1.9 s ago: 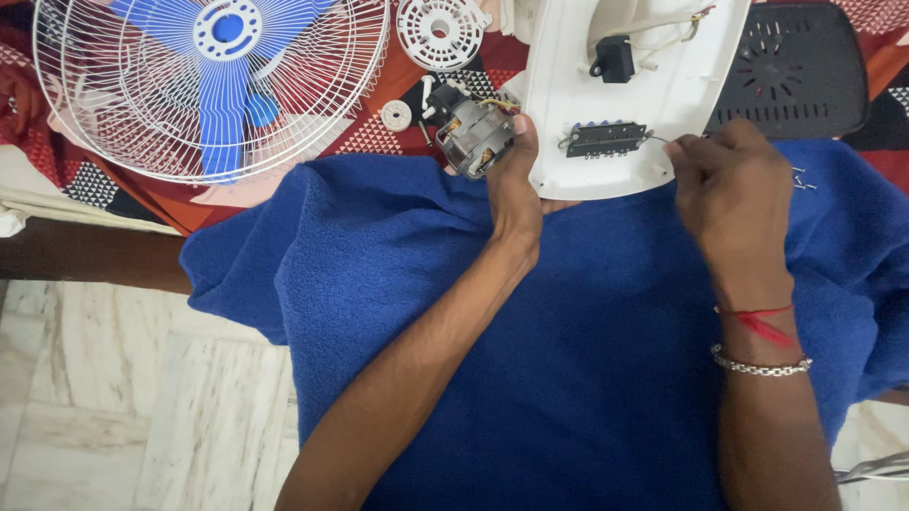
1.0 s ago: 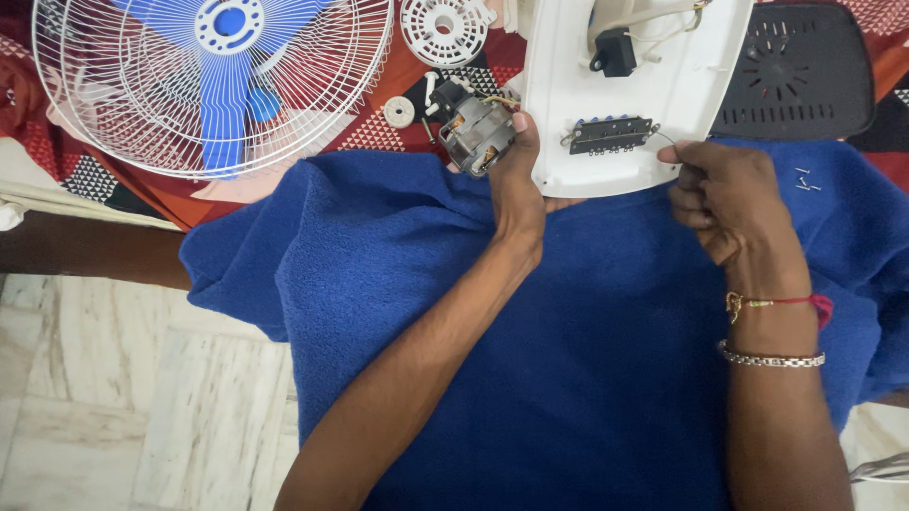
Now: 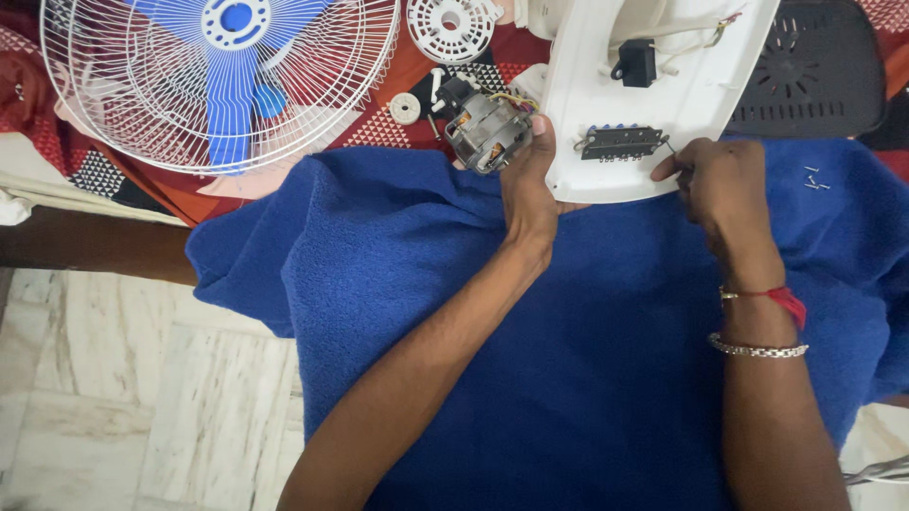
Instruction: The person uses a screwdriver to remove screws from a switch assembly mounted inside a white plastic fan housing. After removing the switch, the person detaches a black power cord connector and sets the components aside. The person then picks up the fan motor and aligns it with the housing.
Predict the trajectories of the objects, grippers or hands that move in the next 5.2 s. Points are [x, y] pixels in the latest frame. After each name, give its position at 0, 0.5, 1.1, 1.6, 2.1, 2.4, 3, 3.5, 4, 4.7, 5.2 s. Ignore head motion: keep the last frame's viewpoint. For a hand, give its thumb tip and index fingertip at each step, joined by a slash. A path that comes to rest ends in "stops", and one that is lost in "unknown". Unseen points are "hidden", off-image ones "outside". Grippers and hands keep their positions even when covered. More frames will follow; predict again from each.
small blue screwdriver: [679, 159] [673, 163] [684, 160] [701, 152] [697, 147] [667, 146] [671, 169] [678, 163] [679, 164] [679, 164] [664, 162]
small metal screw: [665, 139] [662, 144] [661, 137] [659, 138] [654, 143] [650, 145] [650, 142] [650, 142] [652, 141] [654, 140] [646, 148]
left hand: [538, 120]/[565, 126] [539, 120]/[568, 129] [531, 124]/[565, 136] [530, 121]/[571, 140] [534, 123]/[567, 138] [533, 120]/[565, 137] [524, 118]/[546, 125] [522, 117]/[555, 129] [523, 120]/[553, 125] [526, 118]/[558, 127] [548, 120]/[572, 137]
right hand: [689, 156]/[663, 175] [680, 161]/[661, 172] [671, 159]/[667, 157] [666, 148]/[674, 141] [660, 151]/[670, 152] [657, 152]/[669, 149] [668, 160]/[661, 152] [680, 152]/[669, 160] [685, 153]/[670, 158] [679, 158]/[674, 165] [666, 161]/[650, 191]

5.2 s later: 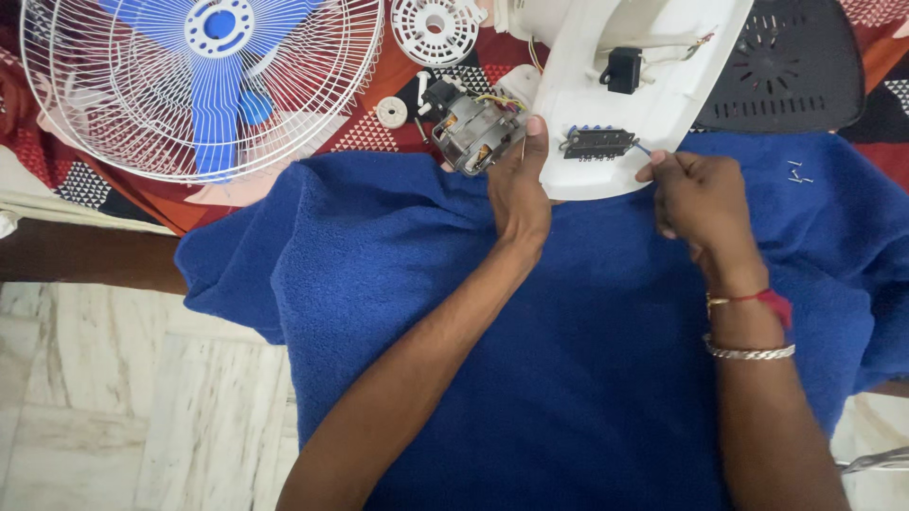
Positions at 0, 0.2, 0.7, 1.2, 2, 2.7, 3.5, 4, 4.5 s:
right hand: [655, 155]/[641, 185] [672, 161]/[662, 159] [660, 154]/[651, 171] [675, 154]/[654, 163] [662, 150]/[666, 154] [661, 155]/[643, 164] [666, 152]/[655, 150] [665, 157]/[644, 169] [655, 158]/[662, 170]

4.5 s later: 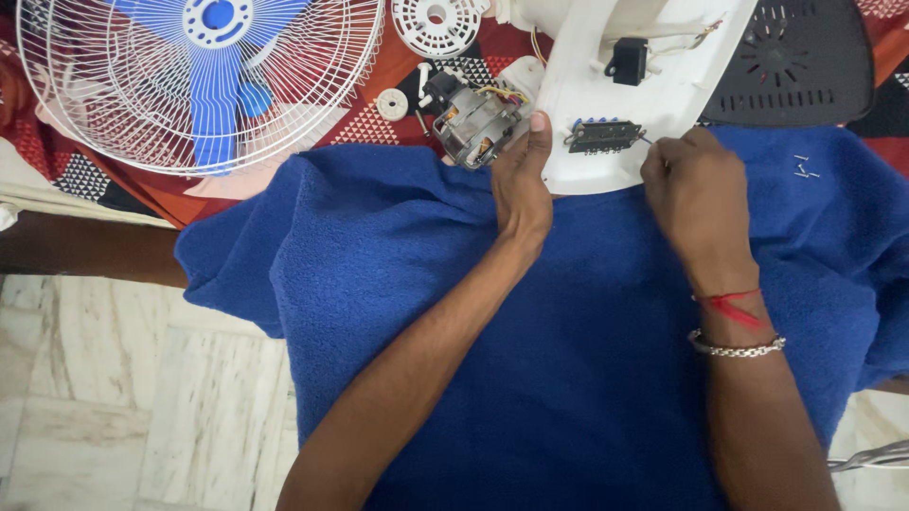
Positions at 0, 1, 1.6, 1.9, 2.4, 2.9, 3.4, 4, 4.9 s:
small blue screwdriver: [656, 145] [675, 143] [681, 138] [664, 132] [643, 144] [674, 147] [667, 142] [665, 141] [665, 149]
small metal screw: [642, 133] [643, 130] [641, 131] [637, 133] [629, 140] stops
left hand: [537, 113]/[561, 122] [521, 117]/[550, 120] [519, 116]/[550, 123] [525, 115]/[551, 124] [525, 111]/[547, 119] [537, 120]/[556, 127] stops
right hand: [653, 154]/[661, 165] [662, 138]/[669, 137] [644, 142]/[658, 132] [638, 142]/[653, 133] [633, 151]/[646, 140] [634, 146]/[631, 157] [630, 143]/[631, 152] [633, 150]/[638, 150] [633, 150]/[648, 165]

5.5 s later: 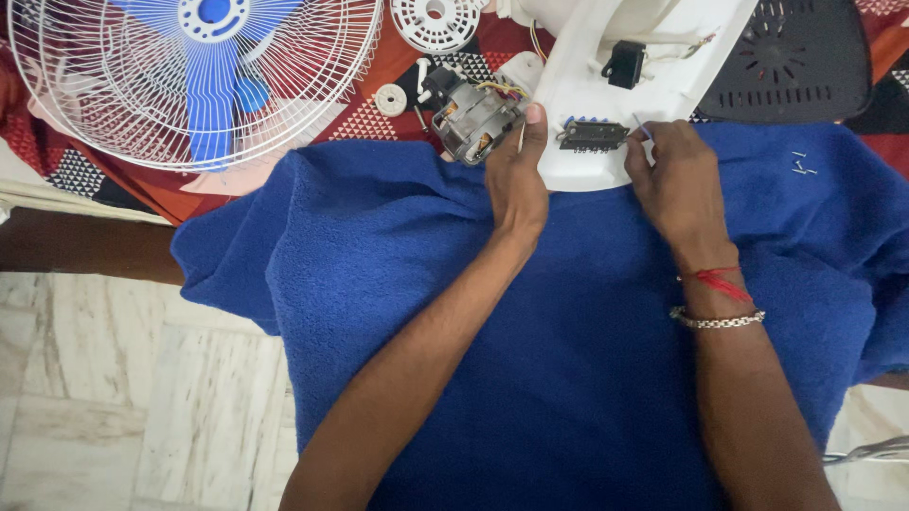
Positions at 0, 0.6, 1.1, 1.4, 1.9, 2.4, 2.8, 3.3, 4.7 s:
small blue screwdriver: [646, 132] [669, 142] [667, 134] [644, 136] [665, 135] [670, 130] [674, 144] [645, 205] [645, 205]
right hand: [634, 146]/[640, 140] [633, 144]/[653, 159] [633, 138]/[638, 143] [633, 145]/[640, 136] [631, 143]/[641, 151] [634, 139]/[636, 148] [642, 144]/[661, 145] [650, 139]/[653, 142] [630, 135]/[629, 149]

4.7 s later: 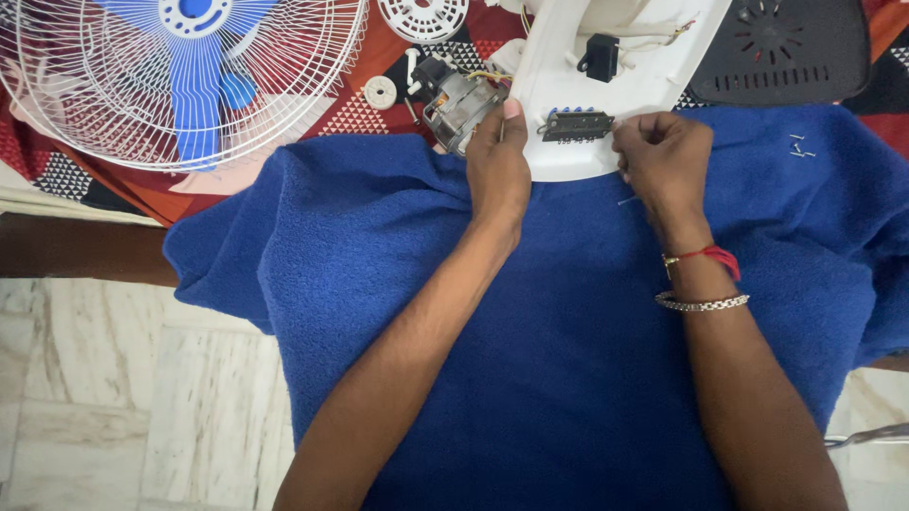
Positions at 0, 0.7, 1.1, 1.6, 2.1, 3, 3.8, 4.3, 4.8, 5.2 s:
right hand: [620, 127]/[620, 141] [620, 130]/[621, 137] [619, 137]/[625, 132] [624, 131]/[619, 135] [621, 124]/[624, 139] [630, 124]/[630, 129] [629, 118]/[627, 131] [629, 119]/[628, 134] [633, 122]/[626, 126] [631, 129]/[631, 121]

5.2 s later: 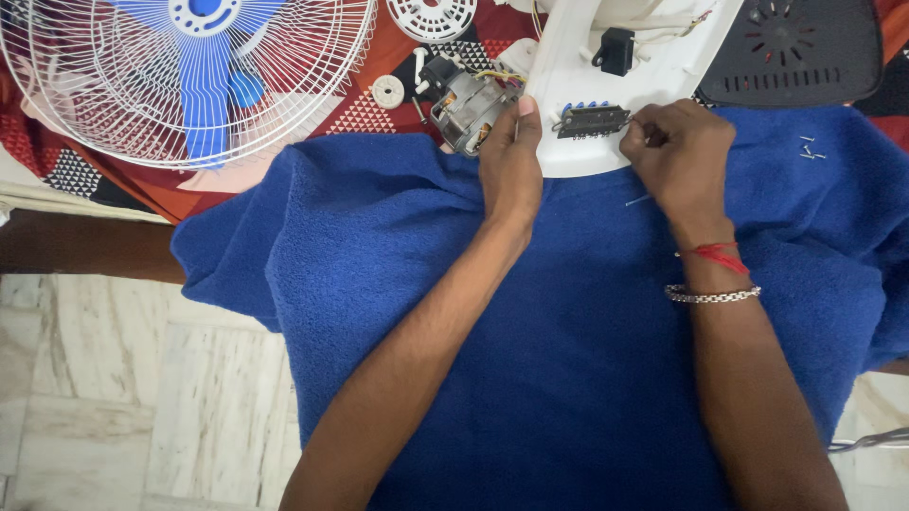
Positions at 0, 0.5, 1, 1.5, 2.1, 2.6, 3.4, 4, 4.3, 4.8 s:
white plastic fan housing: [631, 72] [632, 73] [631, 72] [630, 74] [622, 73] [623, 73] [625, 73] [614, 64] stops
black switch assembly with blue buttons: [591, 122] [593, 123] [591, 124] [584, 155] [583, 156] [582, 155] [582, 158] [763, 119] [774, 149] [769, 150]
small metal screw: [629, 119] [630, 122] [640, 132] hidden hidden [797, 172] [797, 172] hidden hidden hidden
left hand: [528, 103]/[544, 102] [529, 103]/[545, 103] [528, 102]/[542, 102] [528, 101]/[541, 106] [521, 103]/[540, 109] [522, 102]/[540, 104] [521, 103]/[542, 111] [507, 107]/[517, 104] [518, 98]/[514, 97] [515, 104]/[518, 95]
right hand: [639, 130]/[639, 121] [632, 126]/[640, 123] [642, 139]/[650, 134] [729, 133]/[737, 140] [801, 171]/[822, 164] [880, 158]/[903, 133] [586, 173]/[578, 144] [783, 109]/[792, 90] [803, 129]/[802, 122] [780, 135]/[823, 124]

